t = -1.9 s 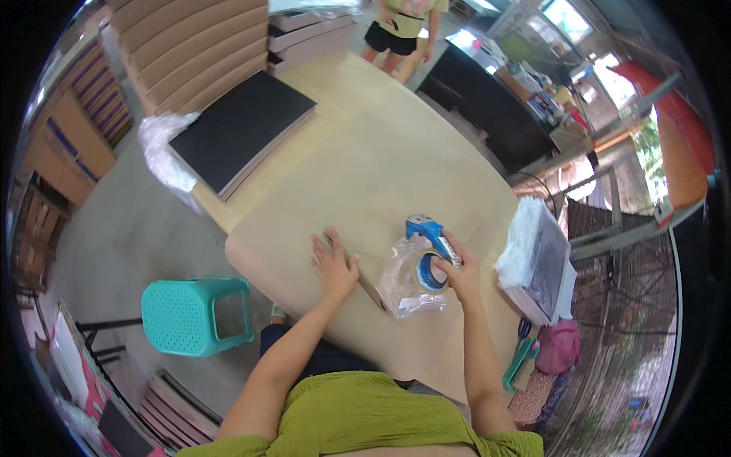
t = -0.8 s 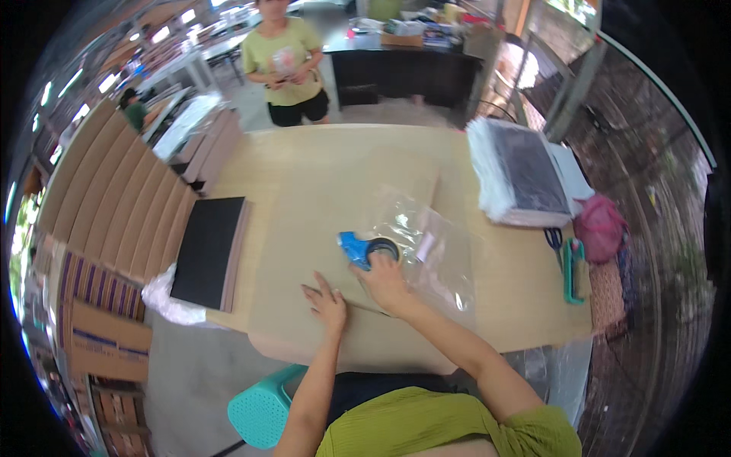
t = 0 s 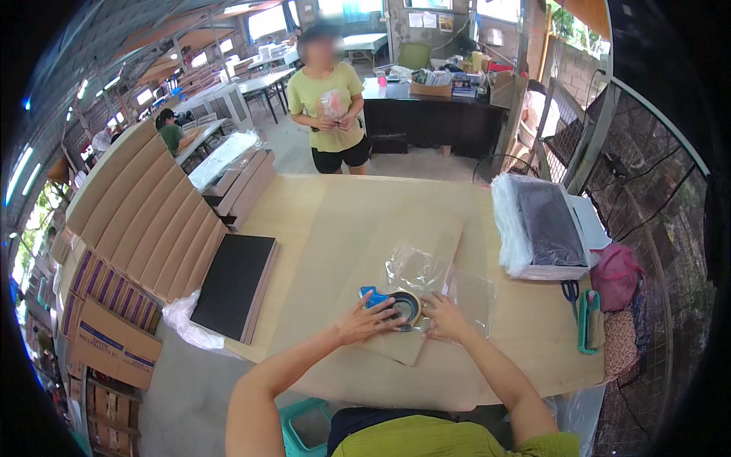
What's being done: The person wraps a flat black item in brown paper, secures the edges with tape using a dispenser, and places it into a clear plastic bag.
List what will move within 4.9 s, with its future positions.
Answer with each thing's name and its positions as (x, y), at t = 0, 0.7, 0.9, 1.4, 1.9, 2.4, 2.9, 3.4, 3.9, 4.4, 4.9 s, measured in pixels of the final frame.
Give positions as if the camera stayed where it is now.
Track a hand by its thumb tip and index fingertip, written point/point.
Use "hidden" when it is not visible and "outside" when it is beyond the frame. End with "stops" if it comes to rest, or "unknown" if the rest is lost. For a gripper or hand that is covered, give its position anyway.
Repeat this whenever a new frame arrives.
blue tape dispenser: (391, 306) (389, 315) (379, 302) (373, 305) (373, 305) (373, 305) (400, 262) stops
clear plastic bag: (440, 288) (438, 275) (534, 256) (634, 276) (564, 326) stops
left hand: (370, 331)/(404, 326) (360, 341)/(395, 345) (360, 339)/(398, 332) (354, 341)/(332, 288) (358, 339)/(327, 299) (363, 333)/(336, 305) (364, 333)/(339, 306) (361, 349)/(354, 336) (364, 343)/(360, 338) stops
right hand: (424, 337)/(418, 311) (469, 304)/(463, 298) (546, 283)/(549, 279) (618, 307)/(627, 301) (421, 318)/(425, 300) (376, 333)/(379, 305) (377, 345)/(390, 339) (377, 341)/(386, 340) (380, 350)/(388, 343) (386, 354)/(394, 352) (374, 345)/(384, 336)

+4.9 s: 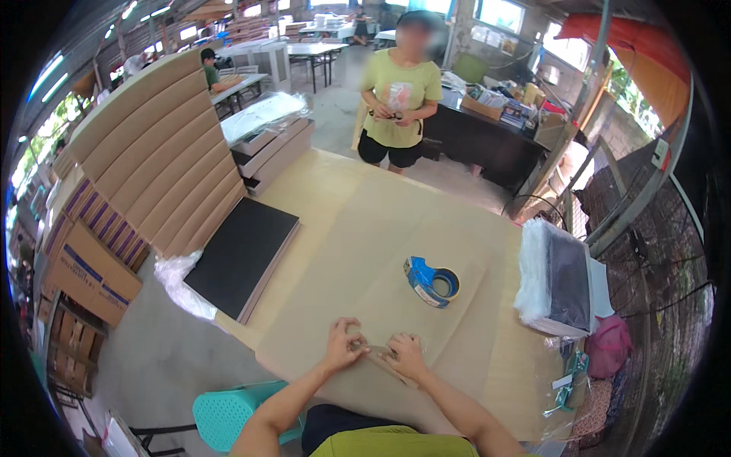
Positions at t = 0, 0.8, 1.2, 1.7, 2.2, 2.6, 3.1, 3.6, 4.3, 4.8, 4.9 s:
blue tape dispenser: (432, 282) (431, 276) (369, 318) (388, 346) (399, 353) (444, 383) (452, 394) (510, 397) (516, 399) stops
brown paper-wrapped package: (423, 303) (412, 308) (407, 311) (410, 310) (411, 310) (425, 310) (414, 305) (414, 305) (399, 317) (422, 322) (413, 321)
left hand: (368, 354)/(364, 342) (377, 353)/(345, 338) (375, 352)/(343, 342) (378, 352)/(348, 341) (377, 350)/(349, 339) (381, 351)/(366, 331) (395, 380)/(402, 347) (368, 318)/(360, 284) (409, 404)/(414, 384) (433, 285)/(421, 277) (422, 284)/(408, 278)
right hand: (378, 358)/(390, 351) (424, 283)/(418, 256) (379, 330)/(367, 292) (381, 348)/(375, 329) (393, 355)/(384, 334) (439, 387)/(435, 370) (437, 395)/(437, 379) (504, 411)/(513, 389) (448, 302)/(454, 294) (447, 373)/(437, 374) (457, 365)/(446, 366)

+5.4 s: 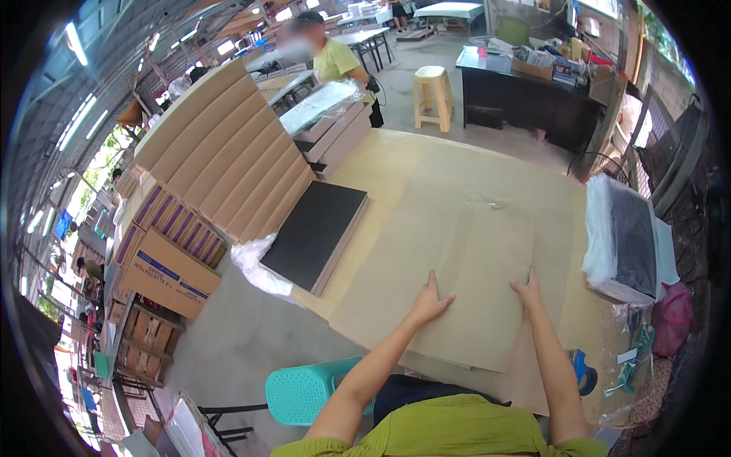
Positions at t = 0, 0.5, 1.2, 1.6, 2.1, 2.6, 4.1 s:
left hand: (452, 294)/(428, 269) (481, 406)/(489, 384) (508, 363)/(495, 344) (471, 343)/(460, 329) (480, 377)/(486, 362) (501, 322)/(517, 302) (500, 318)/(515, 303)
right hand: (512, 281)/(526, 266) (520, 345)/(527, 324) (516, 335)/(499, 300) (510, 343)/(502, 299) (504, 333)/(506, 300) (511, 329)/(536, 315) (480, 354)/(468, 354)

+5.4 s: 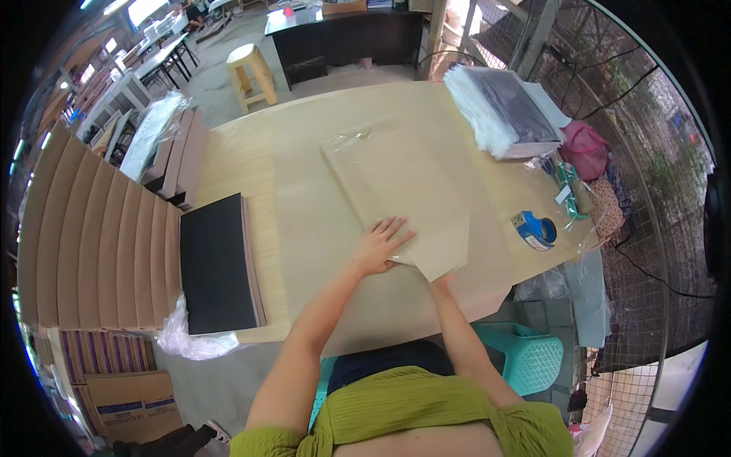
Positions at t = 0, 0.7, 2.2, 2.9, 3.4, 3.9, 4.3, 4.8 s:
brown paper-wrapped package: (397, 200) (409, 197) (402, 210) stops
left hand: (398, 263)/(416, 231) (398, 261)/(386, 226) (377, 264)/(353, 243) (372, 276)/(376, 278) (405, 273)/(403, 265) (403, 280)/(390, 274) (396, 276)/(381, 277) (420, 264)/(408, 222)
right hand: (420, 255)/(435, 239) (464, 226)/(468, 192) (446, 244)/(440, 221) (447, 266)/(466, 227) (447, 272)/(464, 232) (461, 254)/(463, 239) (437, 263)/(438, 261) (452, 250)/(460, 230)

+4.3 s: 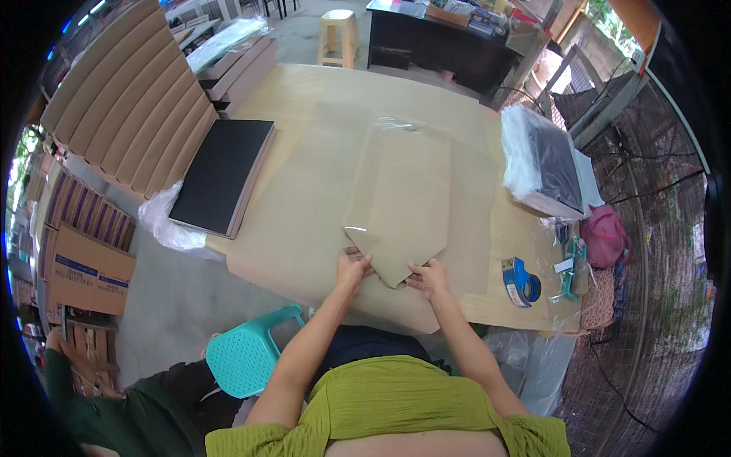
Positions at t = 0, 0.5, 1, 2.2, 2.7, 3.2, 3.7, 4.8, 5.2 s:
brown paper-wrapped package: (400, 197) (402, 198) (406, 190) (404, 184) (403, 183) (405, 186) (401, 186) (424, 131) (435, 129)
left hand: (367, 253)/(354, 249) (393, 252)/(400, 209) (390, 256)/(396, 216) (365, 244)/(379, 204) (368, 282)/(382, 252) (369, 278)/(382, 249) (380, 249)/(374, 247) (401, 101)/(394, 93) (399, 93)/(388, 90)
right hand: (409, 260)/(412, 260) (429, 255)/(446, 242) (421, 265)/(425, 217) (392, 252)/(397, 204) (388, 247)/(396, 205) (423, 277)/(418, 254) (422, 258)/(415, 245) (474, 150)/(483, 130) (471, 115)/(476, 126)

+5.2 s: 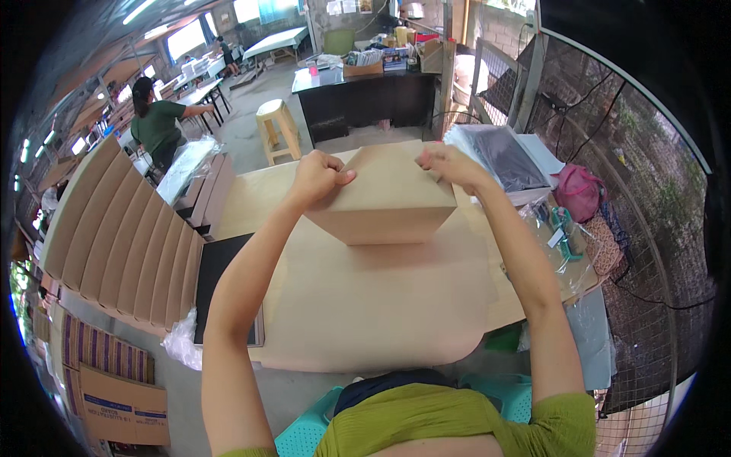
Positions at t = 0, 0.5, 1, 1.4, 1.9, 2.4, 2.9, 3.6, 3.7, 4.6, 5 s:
blue tape dispenser: (515, 273) (515, 273) (515, 273) (515, 273) (515, 273) (519, 272) (329, 341) (352, 343) (359, 346) (474, 342) (487, 281)
brown paper-wrapped package: (386, 194) (377, 277) (384, 295) (380, 296) (378, 302) (375, 301) (380, 284) (380, 290) (379, 293) (386, 293) (386, 293)
left hand: (346, 178)/(337, 179) (354, 306)/(350, 303) (344, 351)/(343, 349) (349, 343)/(323, 325) (358, 357)/(323, 357) (348, 354)/(326, 354) (357, 347)/(332, 351) (361, 341)/(335, 342) (359, 342)/(333, 342) (388, 342)/(375, 321) (383, 334)/(366, 306)
right hand: (409, 168)/(417, 175) (400, 302)/(411, 296) (379, 359)/(392, 355) (372, 356)/(377, 333) (379, 371)/(374, 335) (518, 285)/(516, 259) (348, 344)/(327, 314) (352, 339)/(341, 322) (365, 342)/(351, 326) (473, 342)/(470, 335) (491, 296)/(480, 275)

